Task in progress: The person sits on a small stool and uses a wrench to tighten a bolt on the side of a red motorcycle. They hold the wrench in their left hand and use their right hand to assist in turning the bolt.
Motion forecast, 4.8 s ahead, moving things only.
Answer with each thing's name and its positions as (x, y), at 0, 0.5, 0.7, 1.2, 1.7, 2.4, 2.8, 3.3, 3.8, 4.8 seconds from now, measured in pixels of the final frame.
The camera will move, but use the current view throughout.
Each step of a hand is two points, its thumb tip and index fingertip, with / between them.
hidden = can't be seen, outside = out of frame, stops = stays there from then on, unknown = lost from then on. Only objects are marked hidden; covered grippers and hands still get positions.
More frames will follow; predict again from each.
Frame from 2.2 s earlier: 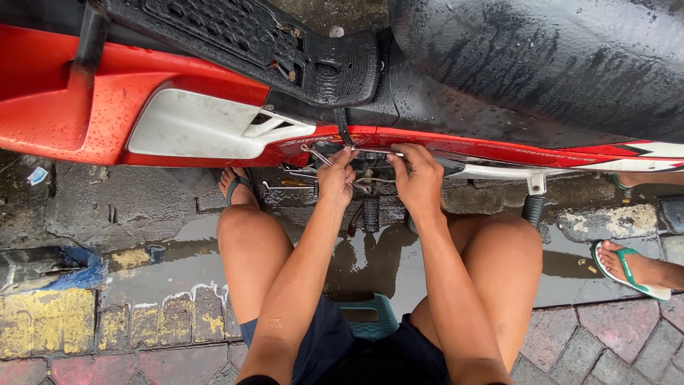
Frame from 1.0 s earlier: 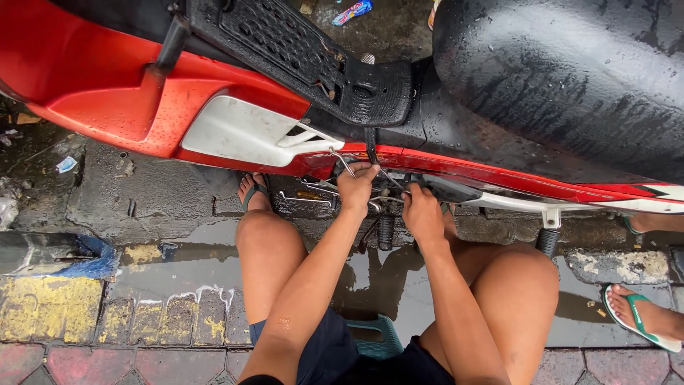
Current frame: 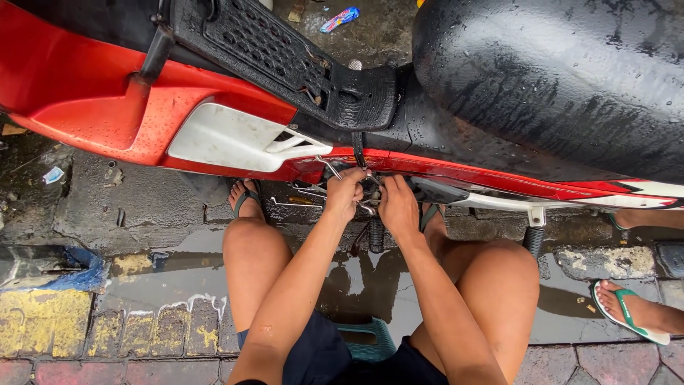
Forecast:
silver offset ring wrench: (342, 181) (338, 181) (338, 182) (335, 182) (337, 182) (298, 196) (278, 207) (306, 197) (343, 191) (343, 190)
slim silver wrench: (377, 182) (376, 179) (375, 179) (372, 180) (370, 180) (357, 177) (340, 173) (368, 192) (380, 190) (377, 183)
left hand: (366, 173)/(363, 170) (359, 171)/(359, 169) (358, 171)/(358, 169) (354, 171)/(354, 167) (358, 175)/(358, 169) (314, 186)/(319, 180) (295, 197)/(301, 191) (324, 188)/(328, 181) (360, 178)/(365, 180) (360, 177)/(362, 179)
right hand: (383, 186)/(382, 185) (384, 184)/(382, 183) (382, 181)/(380, 180) (377, 179)/(376, 177) (372, 180)/(372, 177) (354, 181)/(350, 177) (346, 172)/(342, 167) (373, 197)/(368, 191) (394, 196)/(387, 191) (375, 183)/(373, 176)

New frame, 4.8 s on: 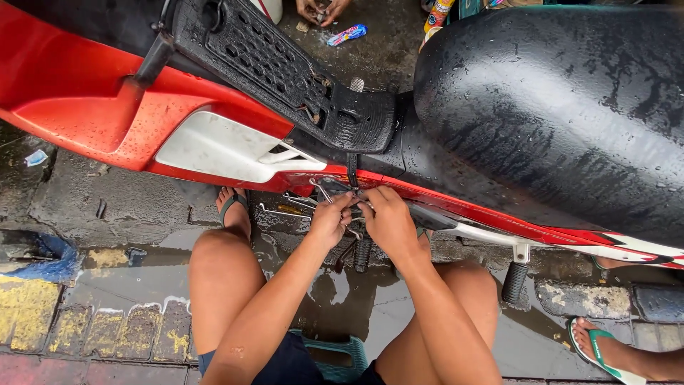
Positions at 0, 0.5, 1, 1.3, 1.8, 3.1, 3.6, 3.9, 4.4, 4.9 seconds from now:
right hand: (364, 204)/(363, 196) (366, 199)/(363, 194) (366, 203)/(362, 196) (374, 199)/(374, 195) (388, 214)/(391, 207) (397, 216)/(393, 208) stops

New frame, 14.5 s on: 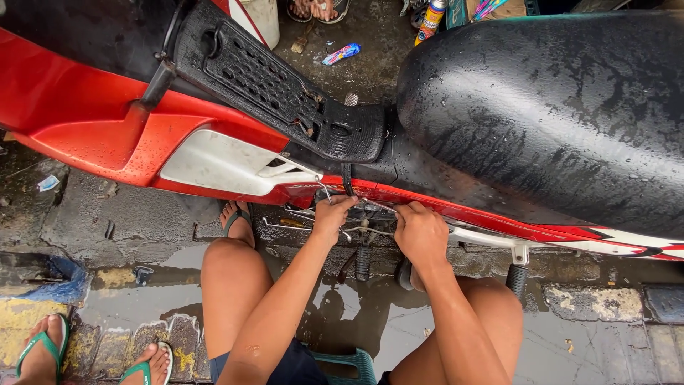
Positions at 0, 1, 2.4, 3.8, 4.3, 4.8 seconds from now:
slim silver wrench: (383, 206) (382, 207) (375, 205) (371, 209) (363, 212) (373, 205)
right hand: (398, 215)/(397, 213) (398, 215)/(396, 214) (391, 212)/(388, 211) (384, 222)/(387, 218) (374, 229)/(371, 217) (391, 219)/(384, 207)

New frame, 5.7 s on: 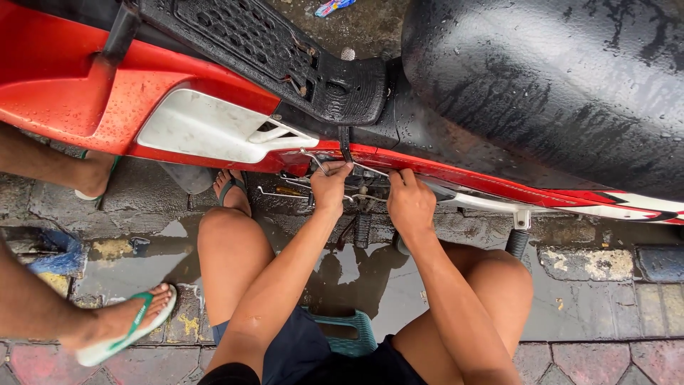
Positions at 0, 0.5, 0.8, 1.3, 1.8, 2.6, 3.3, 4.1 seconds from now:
slim silver wrench: (373, 170) (356, 185) (356, 183) (374, 179) (365, 171) (370, 179) (366, 178) (372, 168)
right hand: (397, 181)/(392, 176) (359, 196)/(359, 187) (367, 195)/(362, 185) (379, 182)/(377, 177) (370, 173)/(362, 167) (388, 194)/(385, 187) (381, 192)/(380, 187) (382, 169)/(379, 165)

